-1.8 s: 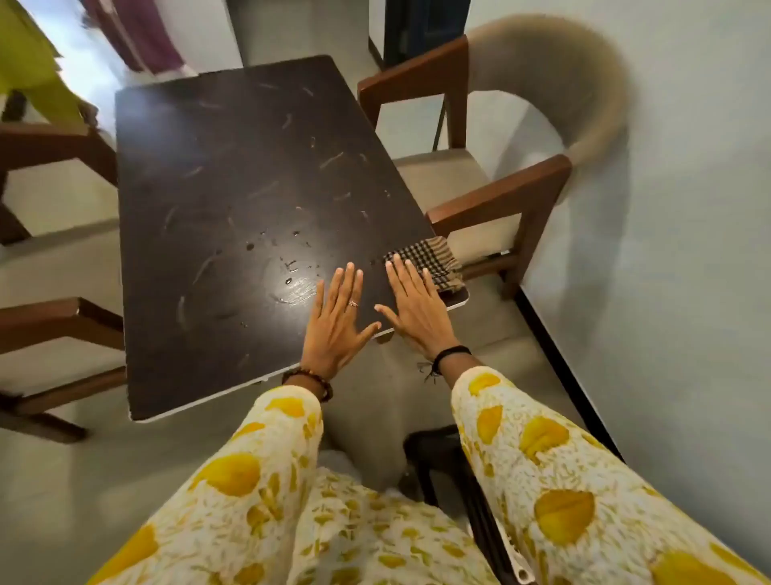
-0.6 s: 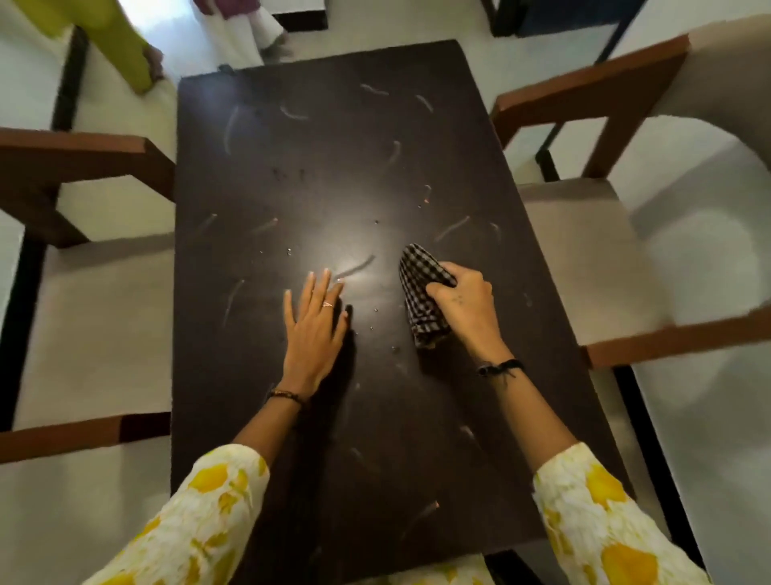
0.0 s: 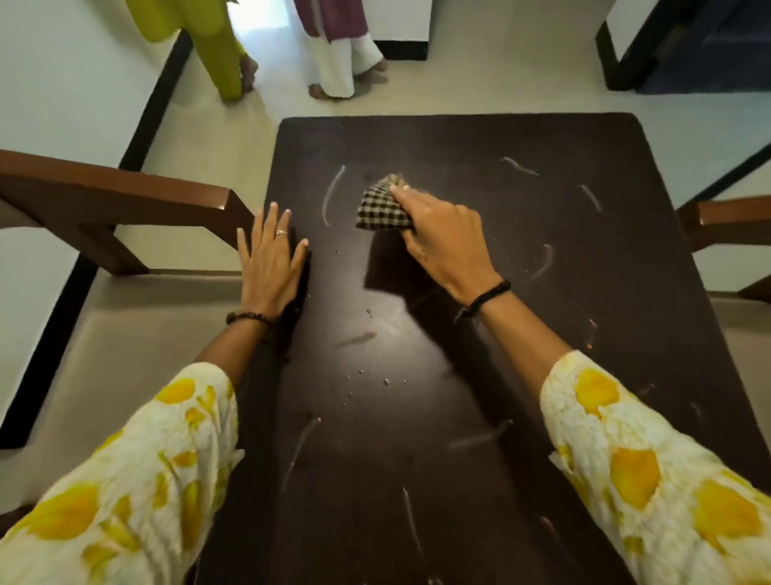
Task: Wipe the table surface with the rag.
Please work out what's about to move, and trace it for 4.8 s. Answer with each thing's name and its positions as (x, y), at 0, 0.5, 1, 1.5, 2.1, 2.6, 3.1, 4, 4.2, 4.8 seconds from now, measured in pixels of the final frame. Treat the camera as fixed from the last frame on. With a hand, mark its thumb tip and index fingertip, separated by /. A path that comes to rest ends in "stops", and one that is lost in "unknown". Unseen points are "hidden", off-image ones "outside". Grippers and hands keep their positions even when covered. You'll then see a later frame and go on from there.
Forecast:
checkered rag: (385, 205) (354, 167) (303, 134) (365, 131) (491, 148) (479, 155) (457, 163) (629, 167) (562, 160) (598, 159)
left hand: (302, 237)/(282, 207) (305, 221)/(274, 193) (305, 218)/(271, 188) (306, 220)/(272, 191) (336, 221)/(314, 189) (438, 235)/(407, 210) (439, 235)/(413, 205) (529, 243)/(504, 206) stops
right hand: (409, 220)/(394, 177) (322, 176)/(345, 141) (278, 138)/(282, 111) (339, 129)/(348, 103) (462, 148)/(472, 124) (461, 156)/(461, 130) (437, 170)/(433, 142) (604, 163)/(609, 138) (537, 158)/(539, 131) (570, 156)/(575, 129)

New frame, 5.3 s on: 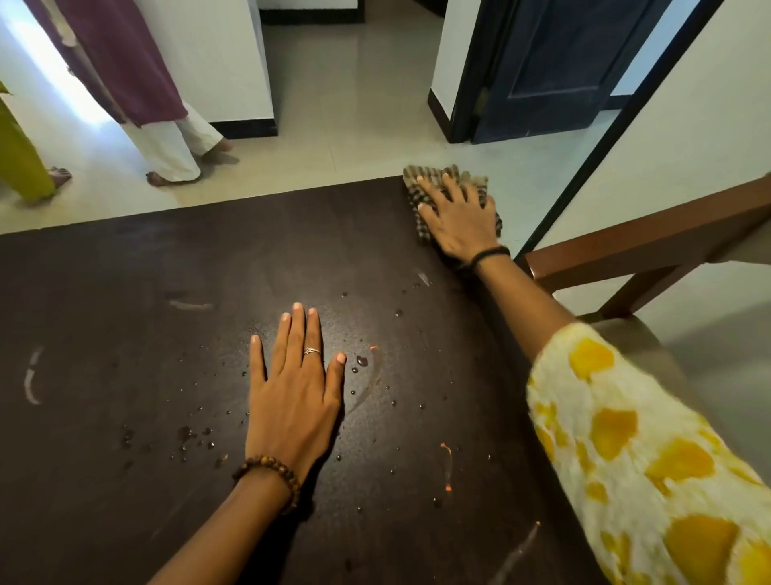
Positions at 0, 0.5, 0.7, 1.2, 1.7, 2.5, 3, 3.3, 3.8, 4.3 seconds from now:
checkered rag: (452, 203) (460, 232) (497, 306) (472, 299) (473, 289) (296, 335) (374, 315) (176, 352) (249, 291) outside
left hand: (342, 353)/(310, 308) (340, 355)/(310, 309) (334, 351)/(306, 307) (331, 348)/(305, 307) (331, 346)/(306, 307) (73, 480)/(45, 431) outside outside outside outside
right hand: (421, 203)/(423, 175) (434, 235)/(429, 207) (469, 310)/(463, 271) (443, 305)/(441, 266) (443, 293)/(442, 258) (262, 350)/(252, 307) (334, 319)/(345, 277) (123, 371)/(127, 322) (205, 299)/(211, 259) outside

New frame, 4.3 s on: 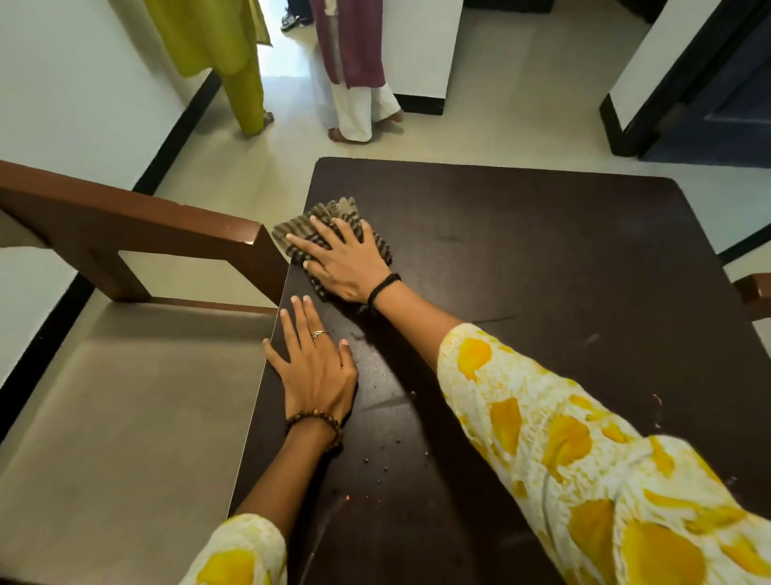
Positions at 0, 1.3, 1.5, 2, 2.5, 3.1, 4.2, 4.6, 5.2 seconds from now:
checkered rag: (331, 245) (396, 311) (398, 284) (472, 317) (421, 331) (539, 362) (747, 357) outside (700, 438)
left hand: (341, 342)/(305, 304) (342, 389)/(283, 344) (344, 392)/(282, 343) (348, 401)/(293, 350) (346, 402)/(294, 349) (567, 462)/(508, 406) (600, 479)/(546, 419) (604, 482)/(545, 420) (463, 507)/(429, 443)
right hand: (308, 260)/(293, 231) (391, 337)/(373, 307) (367, 294)/(358, 261) (455, 333)/(441, 297) (398, 346)/(383, 315) (521, 384)/(493, 357) (715, 354)/(704, 319) (749, 449)/(747, 405) (666, 434)/(659, 386)

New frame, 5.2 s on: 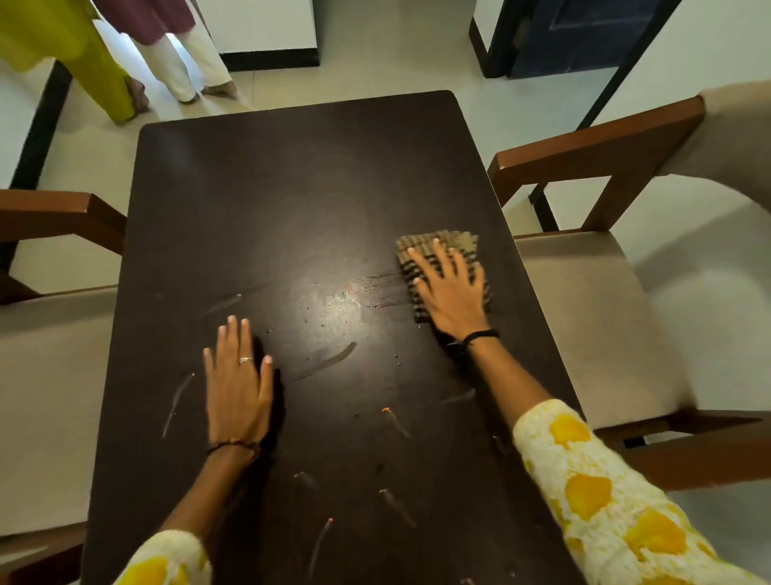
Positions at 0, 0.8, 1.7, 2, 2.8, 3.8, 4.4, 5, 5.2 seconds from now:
checkered rag: (442, 274) (307, 297) (274, 297) (167, 288) (142, 312) (288, 338) (280, 359) (389, 351) (432, 328)
left hand: (268, 353)/(240, 319) (148, 427)/(120, 404) (142, 422)/(120, 401) (135, 425)/(108, 403) (145, 428)/(91, 402) (214, 464)/(182, 447) (276, 463)/(242, 432) (399, 457)/(369, 423) (403, 457)/(369, 421)
right hand: (419, 276)/(415, 246) (281, 307)/(277, 277) (243, 307)/(251, 275) (136, 311)/(128, 276) (127, 339)/(98, 321) (281, 369)/(262, 360) (255, 377)/(234, 348) (362, 362)/(350, 325) (402, 343)/(397, 304)

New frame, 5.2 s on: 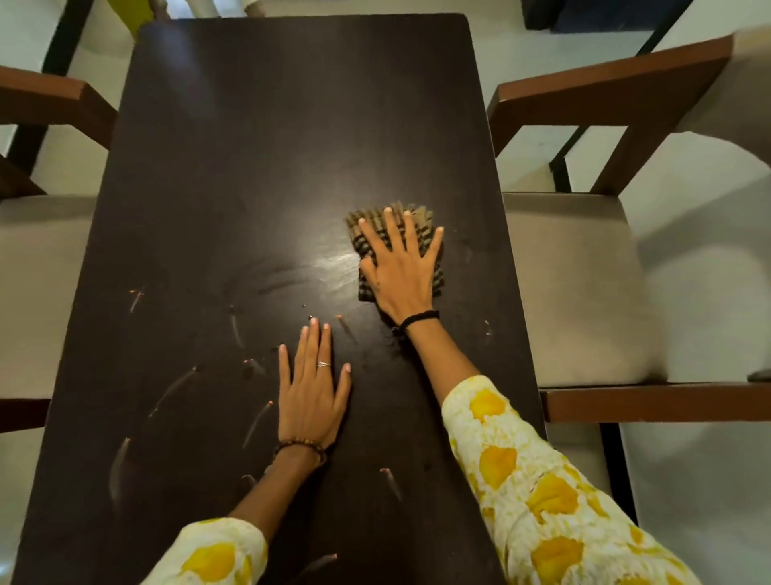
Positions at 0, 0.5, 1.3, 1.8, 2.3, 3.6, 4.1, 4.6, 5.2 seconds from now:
checkered rag: (396, 250) (484, 273) (480, 284) (269, 273) (468, 274) (287, 305) (133, 300) (144, 283) (135, 319)
left hand: (346, 359)/(321, 326) (347, 363)/(322, 328) (283, 383)/(272, 350) (275, 385)/(270, 367) (277, 391)/(269, 351) (125, 426)/(129, 397) (126, 427)/(130, 396) (124, 427)/(129, 394) (113, 448)/(128, 426)
right hand: (365, 259)/(366, 222) (452, 275)/(463, 240) (445, 282)/(469, 246) (236, 294)/(239, 253) (437, 279)/(447, 241) (248, 312)/(270, 272) (103, 337)/(104, 291) (98, 303)/(125, 268) (100, 344)/(109, 303)

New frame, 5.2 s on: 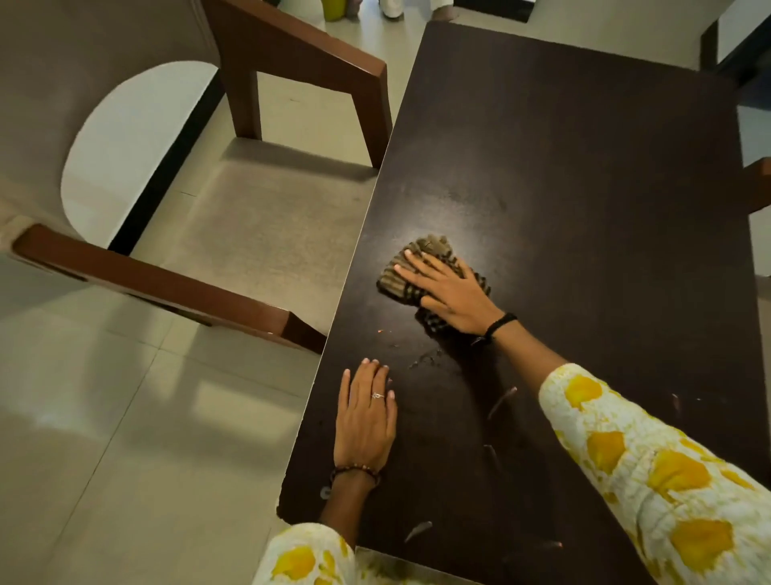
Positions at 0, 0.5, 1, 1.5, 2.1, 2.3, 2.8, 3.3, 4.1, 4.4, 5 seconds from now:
checkered rag: (431, 282) (375, 297) (410, 265) (503, 319) (477, 328) (607, 361) (561, 364) (582, 403) (646, 454) (720, 420) (715, 471)
left hand: (388, 384)/(383, 368) (389, 380)/(369, 352) (390, 379)/(365, 348) (396, 384)/(375, 348) (389, 385)/(371, 350) (391, 386)/(372, 350) (515, 447)/(496, 403) (521, 452)/(498, 408) (570, 487)/(554, 439) (570, 490)/(555, 443) (573, 493)/(555, 446)
right hand: (414, 295)/(398, 261) (362, 320)/(333, 299) (381, 279)/(376, 247) (484, 338)/(477, 301) (440, 343)/(463, 304) (571, 354)/(605, 323) (525, 375)/(547, 332) (533, 401)/(569, 360) (604, 449)/(636, 406) (685, 407)/(719, 375) (678, 452)/(731, 437)

